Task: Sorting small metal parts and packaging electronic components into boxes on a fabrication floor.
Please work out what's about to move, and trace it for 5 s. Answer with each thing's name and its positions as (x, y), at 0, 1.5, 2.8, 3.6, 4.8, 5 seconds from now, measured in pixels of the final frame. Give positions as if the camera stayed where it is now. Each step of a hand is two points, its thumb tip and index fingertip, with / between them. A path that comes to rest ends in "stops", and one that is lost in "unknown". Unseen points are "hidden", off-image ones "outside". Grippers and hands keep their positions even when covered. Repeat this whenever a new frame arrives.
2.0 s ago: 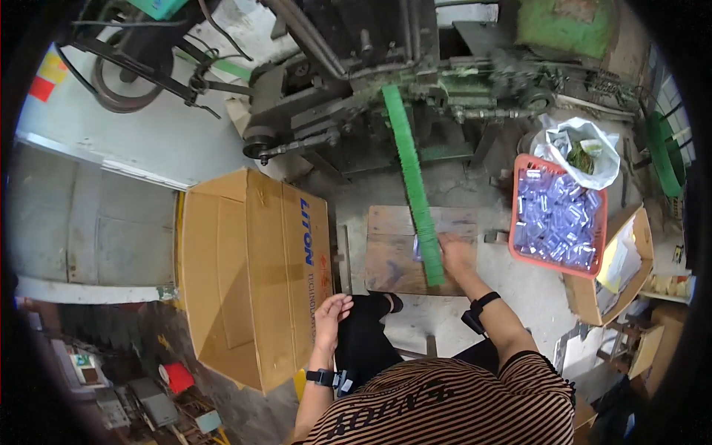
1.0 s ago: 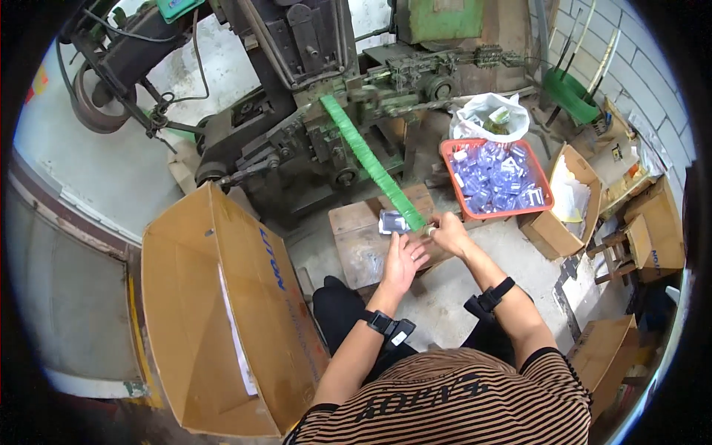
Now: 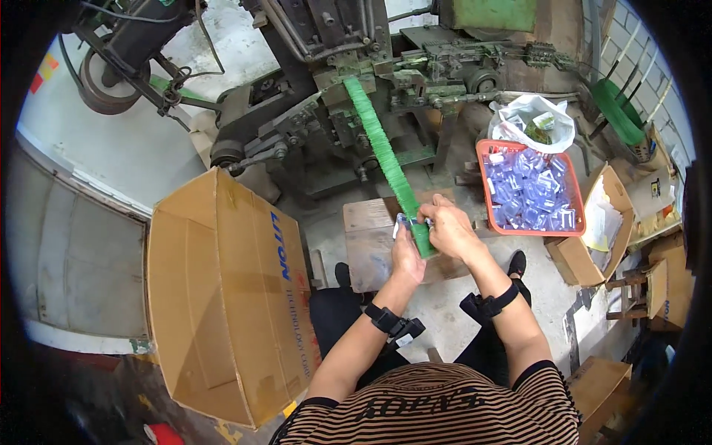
clear plastic box for green clips: (417, 245) (426, 302) (213, 239) (271, 294) hidden hidden
clear plastic box for green clips: hidden hidden hidden hidden (417, 236) (422, 253)
bunch of green clips: (424, 241) (425, 301) (215, 239) (274, 295) hidden hidden
left hand: (399, 222)/(418, 214) (428, 284)/(433, 281) (196, 225)/(210, 221) (263, 298)/(258, 292) (398, 263)/(403, 261) (401, 248)/(409, 244)
right hand: (434, 224)/(424, 217) (441, 281)/(438, 276) (390, 286)/(386, 274) (464, 290)/(463, 289) (430, 239)/(431, 237) (425, 257)/(426, 257)

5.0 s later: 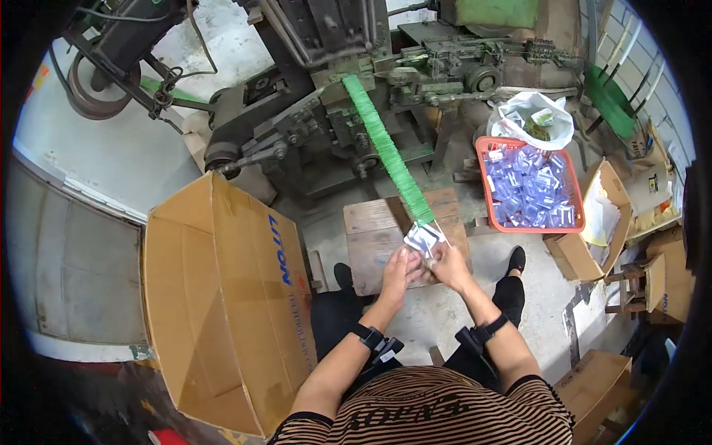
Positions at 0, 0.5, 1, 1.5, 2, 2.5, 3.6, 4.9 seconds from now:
clear plastic box for green clips: (424, 255) (430, 248) (427, 245) (427, 244) (422, 299) (209, 284) hidden hidden
bunch of green clips: hidden (414, 212) (426, 236) (426, 242) (422, 299) (209, 284) hidden hidden
left hand: (403, 250)/(410, 246) (414, 238)/(439, 237) (404, 226)/(424, 223) (406, 220)/(430, 224) (426, 266)/(436, 280) (204, 278)/(207, 275) (170, 223)/(170, 215) (406, 230)/(431, 229)
right hand: (427, 259)/(429, 258) (431, 204)/(416, 189) (432, 214)/(426, 207) (433, 228)/(428, 221) (453, 240)/(451, 232) (452, 231)/(454, 225) (460, 206)/(462, 204) (429, 189)/(408, 172)

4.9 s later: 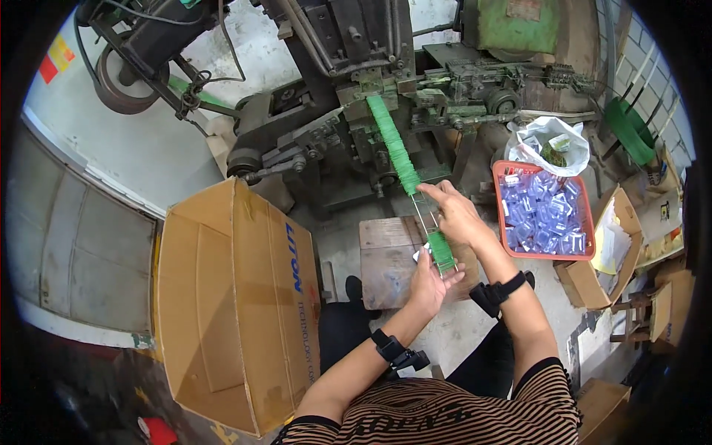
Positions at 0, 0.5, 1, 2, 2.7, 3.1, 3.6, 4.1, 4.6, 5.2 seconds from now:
clear plastic box for green clips: (444, 264) (441, 263) (460, 324) (308, 325) hidden hidden hidden hidden hidden hidden
clear plastic box for green clips: hidden hidden hidden hidden hidden (489, 205) (406, 278) (430, 286) (447, 275) (445, 261)
bunch of green clips: (439, 249) (439, 259) (460, 324) (308, 325) hidden hidden hidden hidden hidden hidden
bunch of green clips: hidden hidden hidden hidden hidden hidden hidden hidden (439, 240) (443, 255)
left hand: (420, 248)/(445, 249) (419, 248)/(437, 247) (462, 291)/(472, 302) (300, 322)/(302, 321) (245, 261)/(249, 258) (355, 178)/(361, 159) (382, 255)/(409, 258) (413, 266)/(438, 273) (424, 264)/(452, 268) (422, 249)/(445, 245)
right hand: (446, 211)/(426, 192) (442, 245)/(436, 239) (487, 263)/(484, 256) (464, 253)/(462, 244) (461, 269)/(459, 261) (499, 219)/(499, 223) (439, 181)/(419, 164) (466, 195)/(455, 173) (445, 201)/(438, 203) (456, 234)/(443, 232)

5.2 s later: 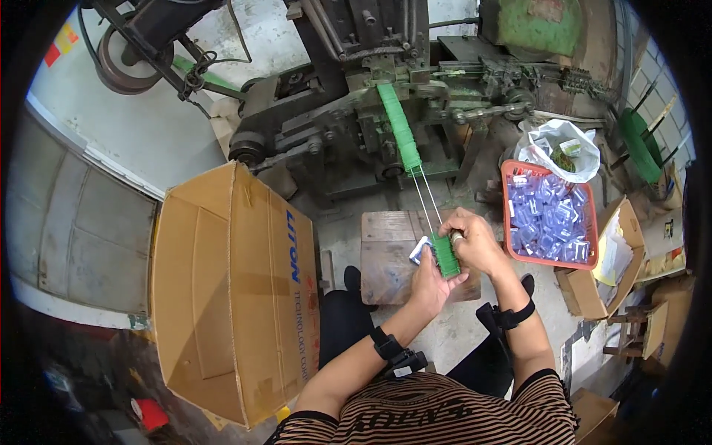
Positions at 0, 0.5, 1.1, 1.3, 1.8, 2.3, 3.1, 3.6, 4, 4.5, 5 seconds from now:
clear plastic box for green clips: (447, 261) (443, 263) (442, 263) (445, 265) (381, 301) (232, 270) (300, 310) stops
clear plastic box for green clips: hidden hidden hidden hidden hidden hidden hidden (491, 218) (407, 237) (449, 274) (443, 264)
bunch of green clips: (446, 255) (442, 258) (441, 260) (444, 263) (381, 301) (232, 270) (300, 310) stops
bunch of green clips: hidden hidden hidden hidden hidden hidden hidden hidden hidden (439, 234) (441, 262)
left hand: (424, 247)/(449, 245) (421, 248)/(443, 249) (418, 245)/(440, 249) (431, 236)/(446, 245) (387, 261)/(399, 277) (230, 259)/(234, 262) (282, 303)/(284, 302) (276, 139)/(285, 118) (384, 220)/(403, 215) (428, 254)/(452, 255) (425, 238)/(446, 244)
right hand: (460, 235)/(448, 231) (457, 228)/(446, 214) (447, 244)/(442, 239) (453, 248)/(448, 241) (455, 268)/(457, 255) (463, 252)/(463, 245) (468, 267)/(466, 259) (502, 219)/(503, 220) (443, 206)/(439, 196) (448, 209)/(439, 205) (454, 247)/(447, 241)

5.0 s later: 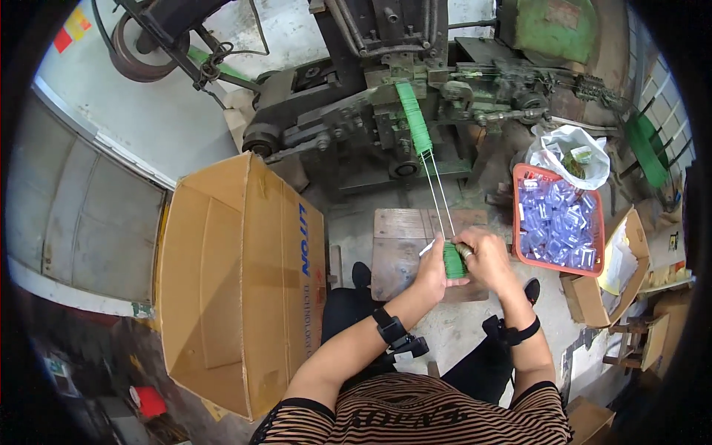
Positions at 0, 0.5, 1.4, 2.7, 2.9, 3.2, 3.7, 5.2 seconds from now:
clear plastic box for green clips: (454, 263) (431, 318) (295, 302) hidden hidden hidden hidden hidden
clear plastic box for green clips: hidden hidden hidden (436, 278) (450, 281) (459, 272) (458, 272) (470, 301)
bunch of green clips: (453, 260) (431, 318) (295, 302) hidden hidden hidden hidden hidden
bunch of green clips: hidden hidden hidden (429, 157) (451, 223) (451, 225) (451, 225) (470, 301)
left hand: (437, 236)/(458, 243) (442, 284)/(445, 294) (289, 304)/(288, 301) (422, 252)/(445, 262) (434, 256)/(461, 262) (439, 249)/(465, 254) (438, 254)/(465, 260) (463, 276)/(476, 279)
right hand: (466, 246)/(460, 239) (469, 265)/(469, 255) (481, 255)/(480, 250) (454, 160)/(432, 138) (466, 203)/(454, 199) (461, 192)/(444, 170) (458, 174)/(448, 170) (491, 289)/(484, 277)

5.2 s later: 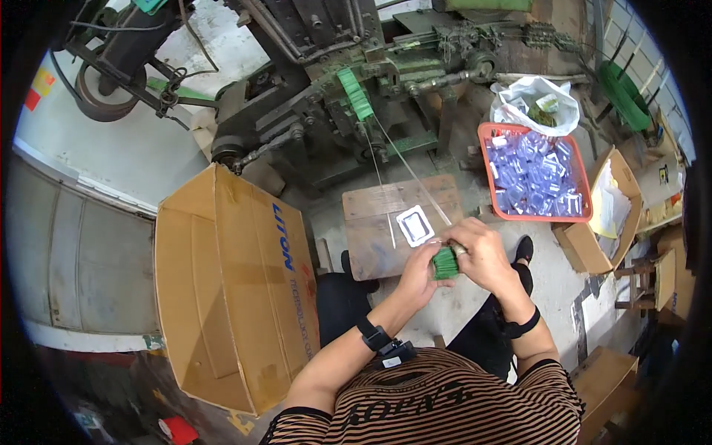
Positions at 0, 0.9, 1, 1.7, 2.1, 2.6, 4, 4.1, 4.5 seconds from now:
clear plastic box for green clips: (445, 264) (437, 279) (437, 279) (419, 276) (408, 274) (398, 276) (280, 304) stops
bunch of green clips: (445, 264) (437, 279) (437, 279) (419, 276) (408, 274) (398, 276) (280, 304) stops
left hand: (433, 240)/(449, 241) (420, 263)/(443, 265) (421, 262)/(444, 264) (394, 255)/(426, 254) (389, 260)/(415, 256) (376, 252)/(405, 254) (268, 303)/(274, 309) (269, 303)/(275, 309) (279, 308)/(280, 309)
right hand: (463, 248)/(452, 236) (438, 319)/(430, 307) (438, 319)/(430, 307) (453, 294)/(445, 280) (413, 316)/(405, 306) (410, 286)/(412, 277) (466, 211)/(470, 206) stops

